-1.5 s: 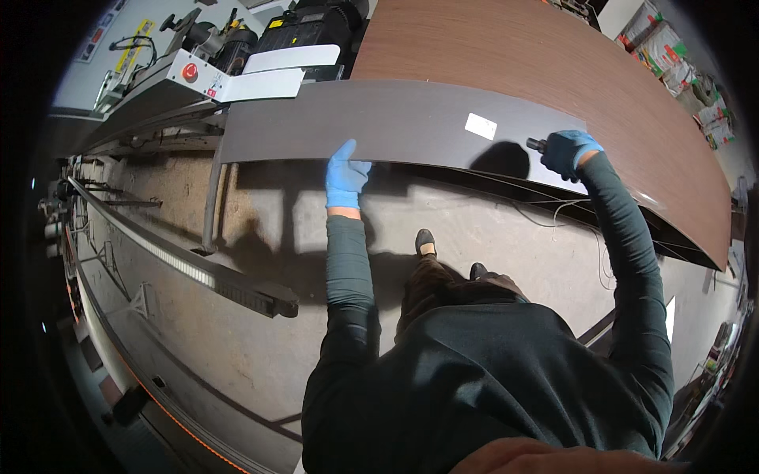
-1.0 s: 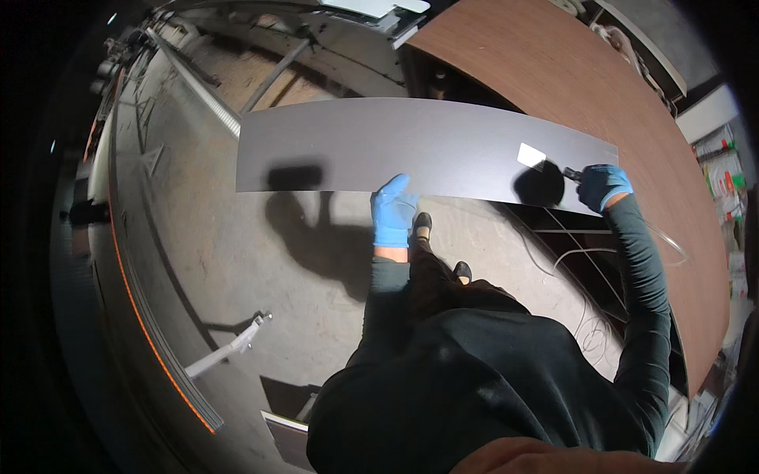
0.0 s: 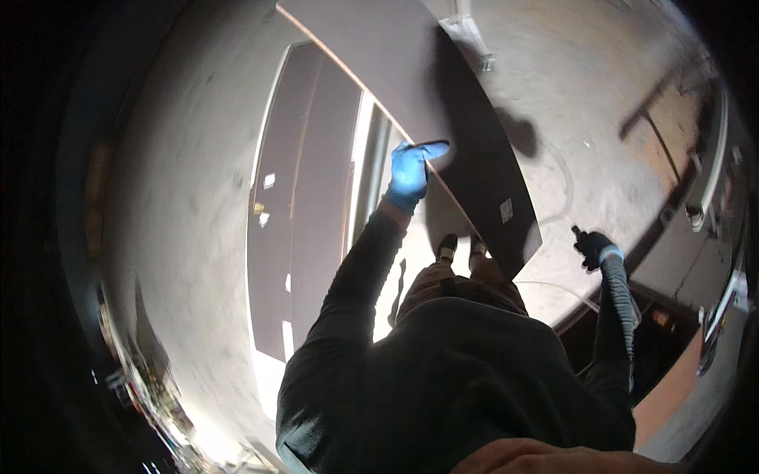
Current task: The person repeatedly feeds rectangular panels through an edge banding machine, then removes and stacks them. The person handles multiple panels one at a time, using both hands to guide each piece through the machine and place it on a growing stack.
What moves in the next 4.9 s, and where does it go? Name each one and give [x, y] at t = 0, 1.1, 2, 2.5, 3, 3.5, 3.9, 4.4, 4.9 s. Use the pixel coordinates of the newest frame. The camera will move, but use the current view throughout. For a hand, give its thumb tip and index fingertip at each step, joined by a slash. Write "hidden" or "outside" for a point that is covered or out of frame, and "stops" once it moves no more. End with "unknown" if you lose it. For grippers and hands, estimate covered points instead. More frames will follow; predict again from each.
air blow gun with orange trigger and hose: [582, 241] [342, 246] [408, 245] [399, 262] [456, 212] [636, 267] [612, 337] [578, 358] [619, 364]
long grey panel with white label: [439, 113] [285, 321] [305, 314] [276, 298] [276, 298] hidden hidden hidden hidden
left hand: [434, 145]/[443, 141] [313, 362]/[311, 358] [328, 340]/[326, 336] [361, 314]/[369, 309] [358, 247]/[370, 246] [477, 235]/[485, 228] [510, 200]/[515, 197] [578, 210]/[579, 215] [607, 241]/[605, 243]
right hand: [574, 239]/[574, 242] [341, 251]/[336, 244] [401, 249]/[406, 250] [391, 274]/[394, 275] [442, 214]/[430, 222] [648, 274]/[639, 257] [620, 338]/[620, 327] [586, 358]/[574, 349] [617, 363]/[622, 362]

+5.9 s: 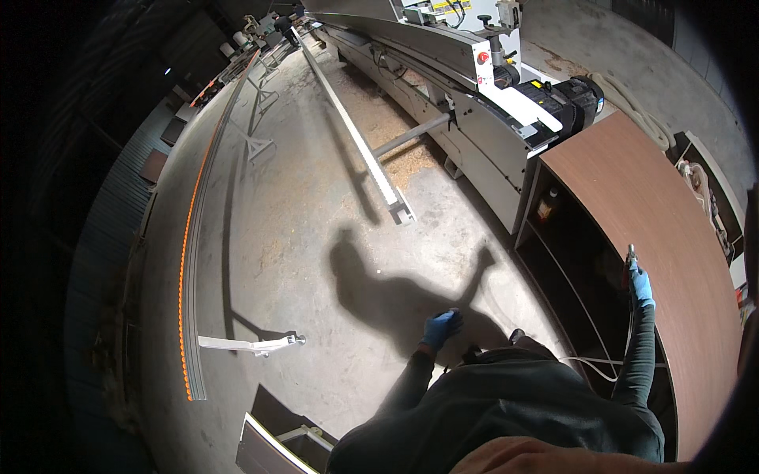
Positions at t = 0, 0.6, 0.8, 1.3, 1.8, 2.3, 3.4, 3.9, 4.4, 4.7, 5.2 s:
air blow gun with orange trigger and hose: [631, 265] [634, 252] [629, 255] [625, 250] [614, 242] [602, 241] [557, 232] [564, 230] [562, 228] [567, 221] [583, 208]
plain grey panel: hidden hidden hidden hidden hidden [447, 46] [447, 46] [447, 46] [447, 46] [481, 70] [511, 70]
left hand: [455, 316]/[460, 312] [471, 311]/[477, 312] [484, 318]/[484, 314] [494, 303]/[495, 296] [499, 303]/[499, 293] [497, 306]/[494, 302] [474, 248]/[480, 244] [455, 151]/[461, 156] [439, 116]/[443, 124] [449, 115]/[453, 125] [469, 123]/[478, 128]
right hand: [632, 254]/[626, 275] [640, 235]/[627, 245] [635, 238]/[621, 242] [632, 235]/[616, 233] [615, 225]/[605, 234] [609, 224]/[593, 229] [564, 218]/[548, 228] [575, 218]/[556, 227] [573, 218]/[558, 226] [565, 221]/[563, 226] [580, 201]/[578, 210]

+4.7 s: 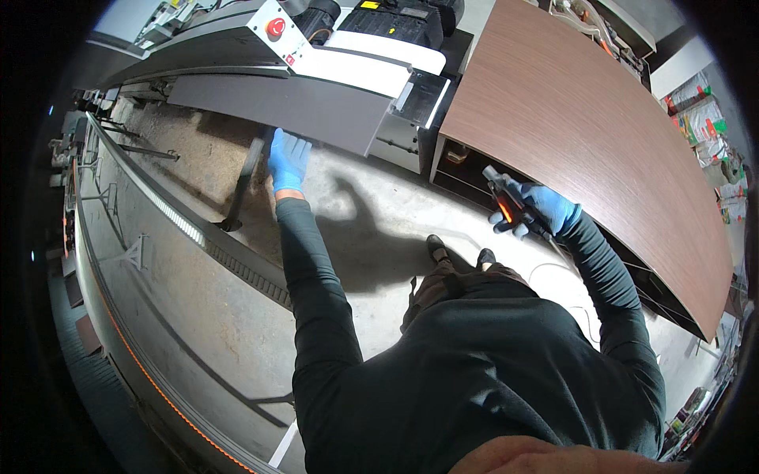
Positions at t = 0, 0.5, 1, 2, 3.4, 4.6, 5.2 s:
air blow gun with orange trigger and hose: [505, 197] [521, 177] [536, 170] [524, 166] [616, 215] [436, 366] [480, 382]
plain grey panel: [285, 107] [353, 99] [423, 117] [545, 141] [476, 311] [502, 465] outside
left hand: [278, 130]/[289, 130] [307, 125]/[321, 117] [386, 147]/[392, 138] [376, 134]/[384, 126] [515, 321]/[511, 322] [520, 415]/[519, 417] [480, 462]/[477, 463]
right hand: [506, 206]/[500, 198] [517, 176]/[512, 174] [530, 153]/[529, 181] [524, 156]/[511, 162] [612, 217]/[595, 203] [435, 373]/[438, 368] [472, 387]/[485, 379]

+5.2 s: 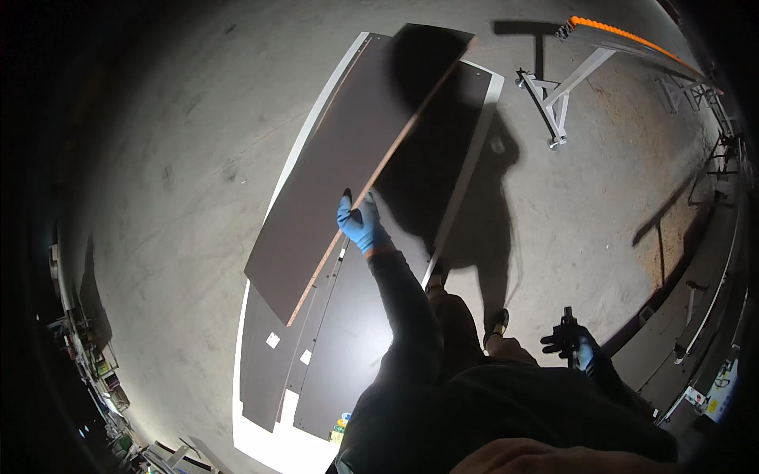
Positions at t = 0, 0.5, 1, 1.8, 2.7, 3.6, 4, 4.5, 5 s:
air blow gun with orange trigger and hose: [568, 332] [560, 341] [508, 324] [561, 419] [615, 443] [649, 424] [652, 425] [640, 444] [666, 403]
plain grey panel: [344, 166] [332, 144] [297, 110] [308, 117] stops
grey panel with drilled holes and label: hidden hidden hidden hidden hidden hidden [708, 413] hidden [676, 433]
left hand: [352, 194]/[347, 184] [347, 186]/[341, 181] [326, 159]/[325, 156] [647, 308]/[642, 303] [699, 347]/[693, 342] [673, 382]/[666, 387] [694, 360]/[685, 368] [663, 396]/[657, 402] [635, 408]/[630, 413]
right hand: [569, 319]/[554, 331] [551, 339]/[543, 349] [510, 313]/[498, 329] [571, 410]/[568, 406] [617, 452]/[616, 437] [650, 427]/[648, 421] [654, 428]/[651, 421] [642, 443]/[641, 438] [674, 398]/[671, 391]

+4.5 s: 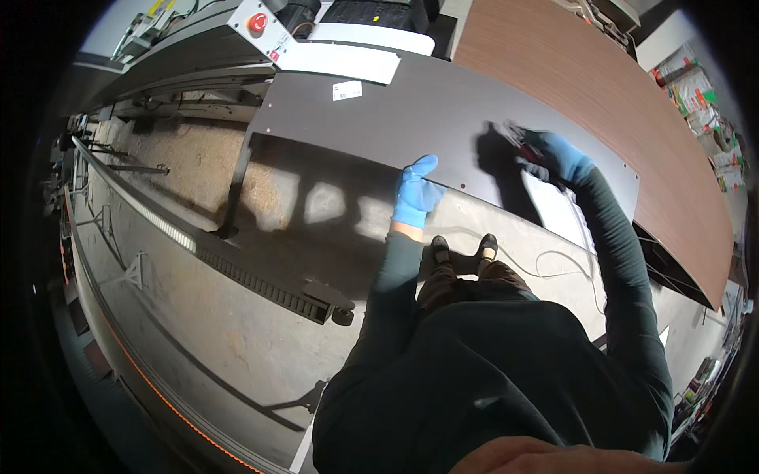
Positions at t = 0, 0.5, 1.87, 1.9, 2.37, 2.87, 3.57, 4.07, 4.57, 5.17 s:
air blow gun with orange trigger and hose: [524, 143] [435, 148] [469, 363] [464, 372] [571, 273] [495, 362] [479, 389] [479, 400] [494, 390] [474, 349]
grey panel with drilled holes and label: [457, 130] [495, 150] [542, 366] [543, 378] outside outside outside outside outside outside
left hand: [431, 158]/[439, 144] [483, 198]/[493, 195] [546, 331]/[542, 327] [545, 336]/[542, 332] [528, 387]/[524, 387] [509, 441]/[505, 441] [504, 433]/[500, 433] [491, 407]/[492, 405] [474, 423]/[476, 419] [414, 393]/[408, 382]
right hand: [522, 142]/[515, 147] [415, 135]/[412, 151] [480, 387]/[479, 381] [470, 395]/[469, 387] [568, 280]/[563, 279] [497, 365]/[499, 361] [489, 388]/[488, 384] [484, 402]/[486, 395] [501, 394]/[504, 386] [473, 348]/[477, 353]

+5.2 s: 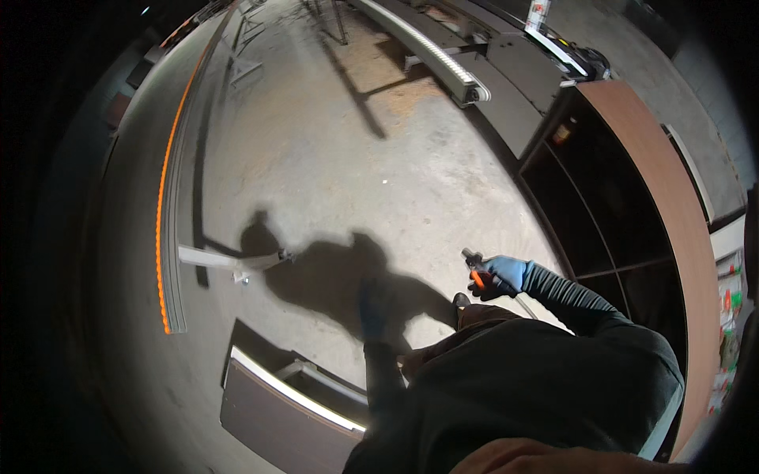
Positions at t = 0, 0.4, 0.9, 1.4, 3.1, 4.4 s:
air blow gun with orange trigger and hose: [477, 271] [565, 174] [585, 117] [591, 125] [560, 115] [489, 348]
short grey panel: hidden [530, 13] [530, 13] [551, 34] [597, 111] outside
left hand: [367, 290]/[370, 279] [488, 157]/[491, 154] [509, 88]/[507, 91] [514, 74]/[522, 80] [579, 192]/[574, 195] [450, 430]/[447, 430]
right hand: [478, 268]/[474, 279] [579, 160]/[558, 166] [584, 131]/[584, 117] [585, 126]/[588, 129] [564, 116]/[563, 116] [491, 353]/[494, 349]

